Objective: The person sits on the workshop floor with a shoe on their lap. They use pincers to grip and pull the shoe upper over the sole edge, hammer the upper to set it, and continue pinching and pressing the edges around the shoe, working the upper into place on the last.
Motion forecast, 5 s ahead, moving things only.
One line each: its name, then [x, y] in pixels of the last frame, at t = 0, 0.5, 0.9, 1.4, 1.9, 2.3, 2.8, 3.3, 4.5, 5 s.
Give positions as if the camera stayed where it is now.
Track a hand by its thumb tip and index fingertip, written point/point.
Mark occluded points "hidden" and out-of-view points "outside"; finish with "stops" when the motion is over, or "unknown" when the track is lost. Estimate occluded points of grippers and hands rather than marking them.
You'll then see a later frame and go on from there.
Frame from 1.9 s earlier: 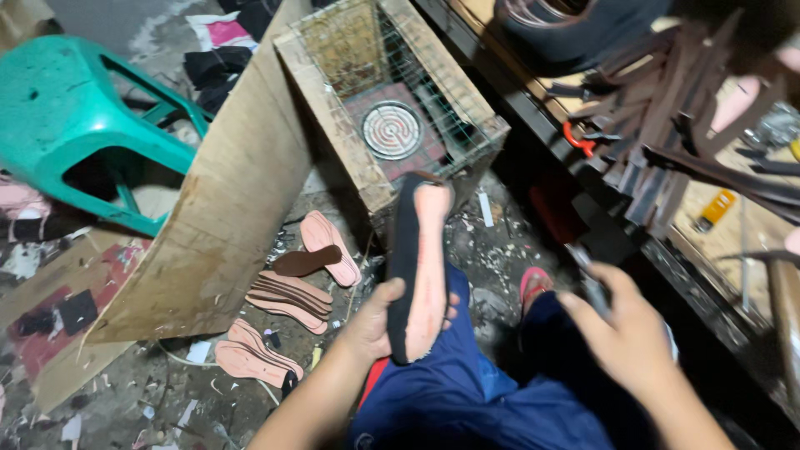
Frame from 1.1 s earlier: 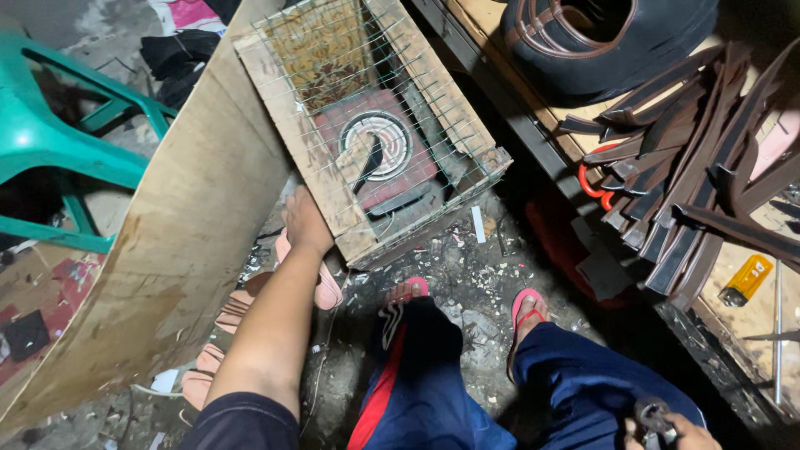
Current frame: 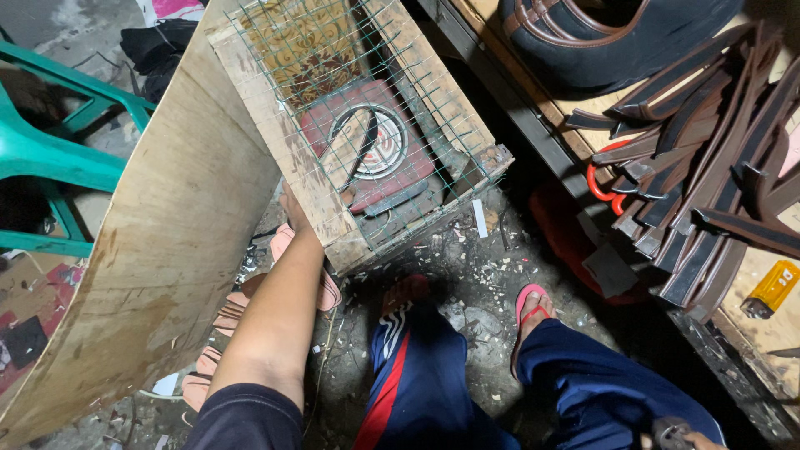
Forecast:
black shoe on a last with pink insole: [350, 148] [350, 147] [272, 255] [414, 337] [428, 423] outside outside outside outside outside
metal pincers with grey handles: [671, 435] [671, 437] [655, 413] [482, 365] [511, 437] outside outside outside outside outside
left hand: [359, 193]/[302, 162] [357, 190]/[298, 163] [290, 253]/[289, 244] [384, 412]/[410, 306] [420, 348]/[437, 352] [493, 449]/[468, 445] [457, 403]/[448, 404] [450, 399]/[448, 401] [469, 444]/[450, 449] outside/[448, 430]
right hand: [633, 427]/[665, 411] [630, 416]/[661, 401] [622, 412]/[651, 395] [440, 390]/[459, 338] outside/[481, 429] outside outside outside outside outside

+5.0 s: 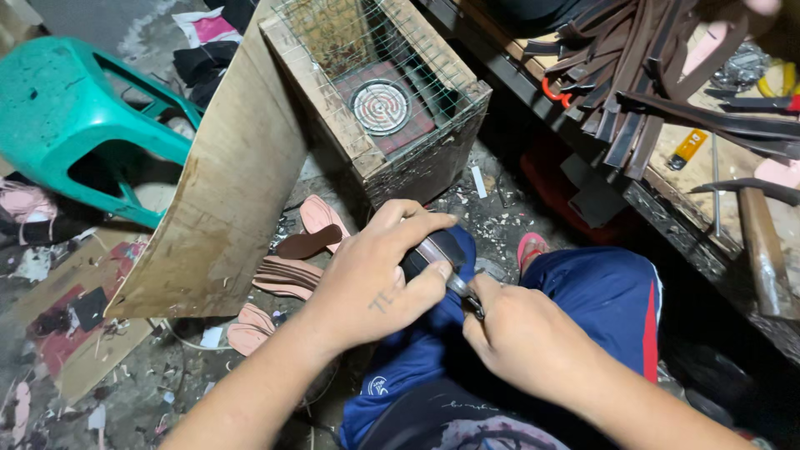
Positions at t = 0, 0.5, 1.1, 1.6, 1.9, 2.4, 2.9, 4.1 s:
black shoe on a last with pink insole: [431, 256] [435, 262] [445, 264] [435, 269] [435, 273] [429, 267] [413, 267] [497, 274]
metal pincers with grey handles: [468, 297] [459, 318] [472, 288] [459, 290] [457, 296] [446, 292] [438, 296] [487, 333]
left hand: [443, 276]/[445, 221] [435, 284]/[447, 235] [451, 287]/[456, 242] [443, 286]/[437, 247] [440, 292]/[435, 253] [432, 289]/[423, 247] [417, 287]/[402, 242] [441, 275]/[453, 256]
right hand: [467, 317]/[482, 302] [458, 332]/[434, 324] [471, 313]/[478, 290] [461, 309]/[480, 297] [459, 317]/[479, 304] [446, 308]/[466, 294] [421, 322]/[432, 323] [472, 328]/[457, 319]

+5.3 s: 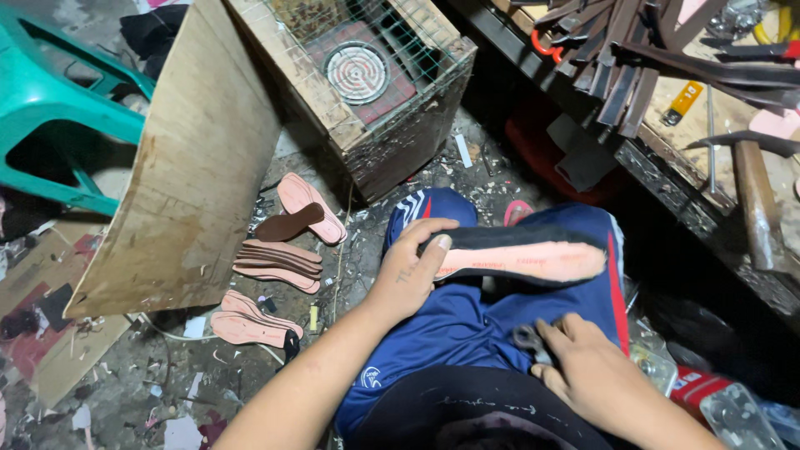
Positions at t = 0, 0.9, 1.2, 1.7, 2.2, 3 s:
black shoe on a last with pink insole: [515, 256] [523, 249] [521, 249] [532, 243] [517, 256] [489, 284]
metal pincers with grey handles: [534, 345] [563, 340] [563, 340] [563, 340] [563, 340] [652, 355]
hammer with wooden handle: [754, 188] [755, 183] [620, 256] [526, 238] [685, 196] [766, 210]
left hand: [446, 241]/[452, 225] [473, 276]/[463, 215] [475, 275]/[467, 216] [472, 272]/[472, 213] [467, 282]/[461, 219] [513, 230]/[519, 198]
right hand: [535, 371]/[534, 317] [698, 243]/[724, 241] [552, 291]/[562, 274] [511, 284]/[532, 252] [666, 236]/[703, 209] [573, 391]/[570, 348]

